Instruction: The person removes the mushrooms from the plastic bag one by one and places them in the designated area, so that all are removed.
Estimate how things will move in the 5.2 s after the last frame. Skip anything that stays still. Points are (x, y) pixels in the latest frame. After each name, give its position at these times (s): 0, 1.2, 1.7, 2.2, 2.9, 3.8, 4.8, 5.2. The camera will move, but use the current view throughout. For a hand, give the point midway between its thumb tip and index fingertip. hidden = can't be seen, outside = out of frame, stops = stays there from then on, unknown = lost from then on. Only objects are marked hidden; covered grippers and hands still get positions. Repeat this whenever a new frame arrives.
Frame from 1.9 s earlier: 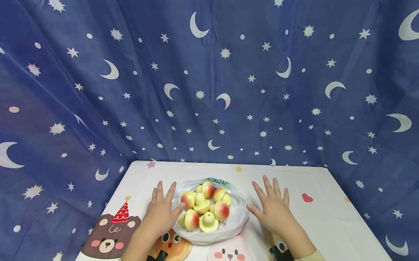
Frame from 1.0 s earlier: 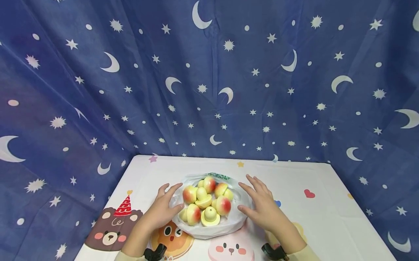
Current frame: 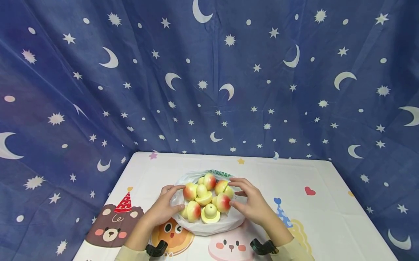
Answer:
yellow toy mushroom with red-tipped cap: (222, 202) (222, 202) (222, 203) (222, 203) (222, 203) (228, 195) (249, 182) (259, 179)
right hand: (228, 194) (224, 198) (223, 199) (222, 202) (222, 202) (229, 195) (250, 183) (259, 179)

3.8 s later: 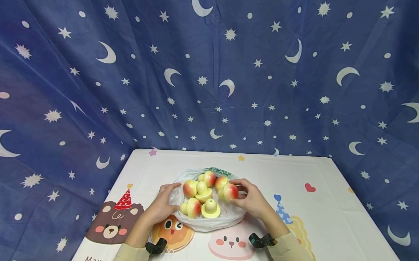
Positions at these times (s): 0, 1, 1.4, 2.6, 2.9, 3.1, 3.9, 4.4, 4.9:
yellow toy mushroom with red-tipped cap: (228, 192) (250, 180) (259, 177) (259, 182) stops
right hand: (229, 192) (250, 180) (259, 176) (262, 180) (263, 180) (264, 178) (269, 173) (256, 177) (240, 185)

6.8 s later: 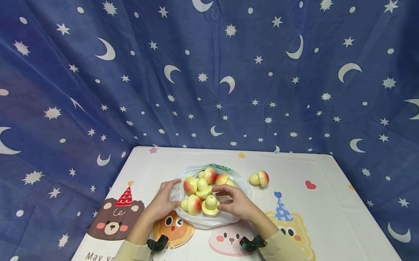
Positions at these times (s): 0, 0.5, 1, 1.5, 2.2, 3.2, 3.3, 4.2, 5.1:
yellow toy mushroom with red-tipped cap: (211, 206) (211, 206) (211, 207) (211, 206) (219, 198) (240, 181) (243, 180) (270, 179) (277, 183)
right hand: (214, 199) (211, 203) (210, 203) (211, 202) (219, 194) (242, 179) (244, 178) (271, 175) (277, 180)

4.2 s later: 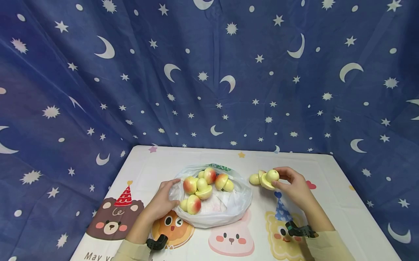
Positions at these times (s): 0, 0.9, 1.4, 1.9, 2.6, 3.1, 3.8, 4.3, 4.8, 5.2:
yellow toy mushroom with red-tipped cap: (270, 179) (277, 183) (276, 182) (276, 181) stops
right hand: (271, 175) (278, 179) (276, 179) (277, 176) (278, 170) (280, 168) (283, 167) (285, 163) (276, 162) (263, 165)

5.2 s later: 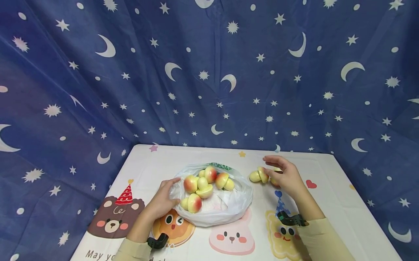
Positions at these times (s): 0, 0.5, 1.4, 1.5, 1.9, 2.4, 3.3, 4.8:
yellow toy mushroom with red-tipped cap: (225, 181) (225, 181) (225, 181) (225, 181) (225, 181) (224, 181) (224, 181) (253, 173)
right hand: (263, 164) (250, 167) (232, 174) (232, 175) (229, 177) (226, 178) (225, 179) (256, 172)

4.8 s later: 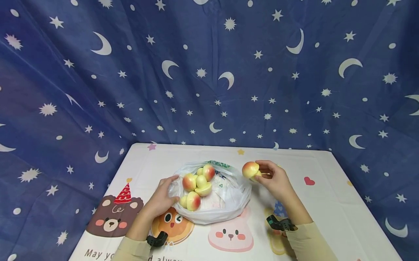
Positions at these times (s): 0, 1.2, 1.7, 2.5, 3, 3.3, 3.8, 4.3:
yellow toy mushroom with red-tipped cap: (251, 170) (284, 173) (295, 174) stops
right hand: (254, 170) (287, 171) (299, 173) (298, 172) (296, 172) (295, 173) (297, 173) (301, 167)

